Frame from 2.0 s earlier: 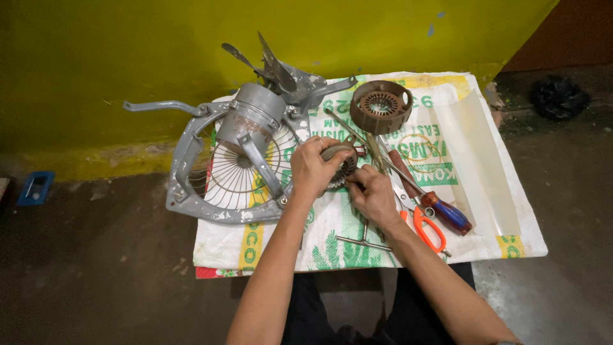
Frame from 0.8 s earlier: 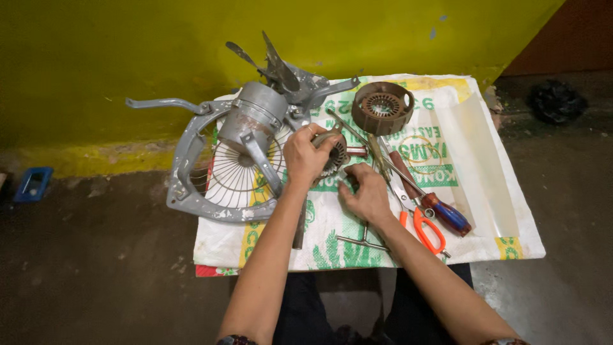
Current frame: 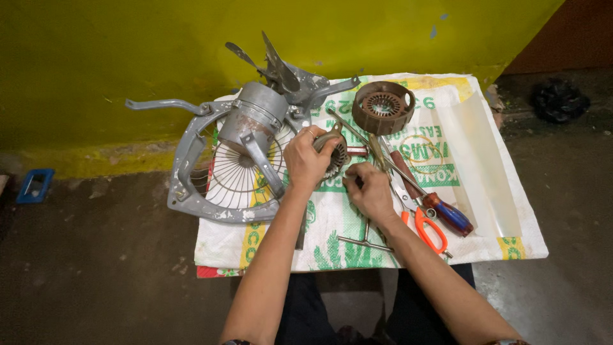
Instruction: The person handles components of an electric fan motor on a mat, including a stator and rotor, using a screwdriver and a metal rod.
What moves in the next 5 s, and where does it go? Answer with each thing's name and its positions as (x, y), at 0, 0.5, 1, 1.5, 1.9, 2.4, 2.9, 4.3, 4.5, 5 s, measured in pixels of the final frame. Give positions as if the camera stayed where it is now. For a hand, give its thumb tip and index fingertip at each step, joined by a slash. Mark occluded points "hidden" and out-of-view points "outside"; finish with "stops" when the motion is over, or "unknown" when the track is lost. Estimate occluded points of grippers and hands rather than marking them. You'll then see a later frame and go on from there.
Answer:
right hand: (347, 179)/(348, 174) (350, 172)/(350, 161) (349, 173)/(346, 168) (348, 172)/(345, 167) (346, 175)/(343, 167) (345, 171)/(346, 168) (345, 177)/(344, 172) (342, 177)/(351, 168) stops

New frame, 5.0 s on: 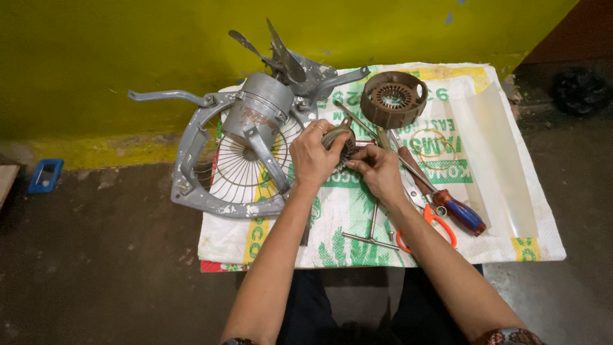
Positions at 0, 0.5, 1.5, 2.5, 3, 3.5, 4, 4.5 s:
left hand: (348, 134)/(332, 131) (346, 136)/(331, 134) (342, 140)/(348, 140) (342, 139)/(349, 141) (340, 140)/(346, 144) (339, 139)/(344, 143) (339, 135)/(341, 146) (341, 138)/(337, 149)

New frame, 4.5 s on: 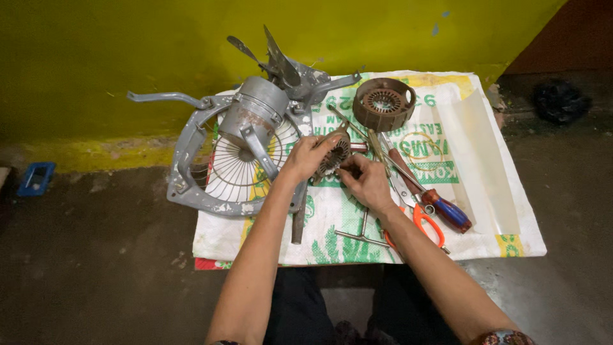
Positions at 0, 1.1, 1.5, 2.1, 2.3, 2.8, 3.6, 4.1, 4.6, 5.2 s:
left hand: (336, 139)/(332, 151) (338, 140)/(329, 149) (338, 143)/(332, 127) (335, 144)/(334, 137) (337, 142)/(333, 125) (335, 143)/(336, 134) (335, 143)/(340, 143) (336, 142)/(338, 147) stops

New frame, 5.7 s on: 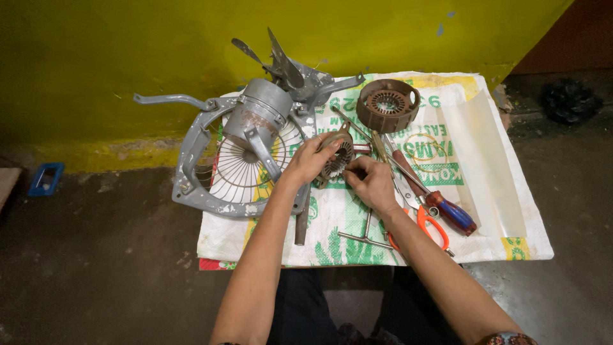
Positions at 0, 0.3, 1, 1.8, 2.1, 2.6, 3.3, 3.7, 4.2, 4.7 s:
left hand: (337, 145)/(335, 135) (339, 142)/(331, 128) (344, 148)/(328, 137) (340, 146)/(341, 141) (339, 145)/(341, 147) stops
right hand: (348, 174)/(349, 169) (349, 174)/(350, 170) (349, 174)/(351, 172) (348, 174)/(350, 171) (349, 172)/(350, 169) (351, 171)/(350, 169) (347, 171)/(351, 168) (348, 172)/(356, 167) (361, 173)/(361, 157) (357, 176)/(357, 174)

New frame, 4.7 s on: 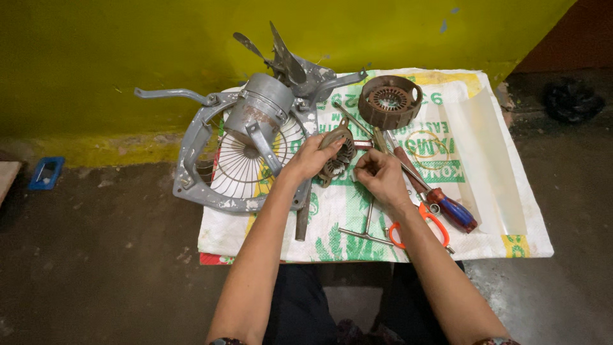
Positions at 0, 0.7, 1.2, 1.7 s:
left hand: (342, 143)/(343, 143) (342, 142)/(341, 145) (339, 138)/(330, 134) (351, 138)/(342, 132)
right hand: (359, 173)/(359, 171) (363, 182)/(353, 171) (351, 193)/(347, 182) (354, 174)/(355, 168)

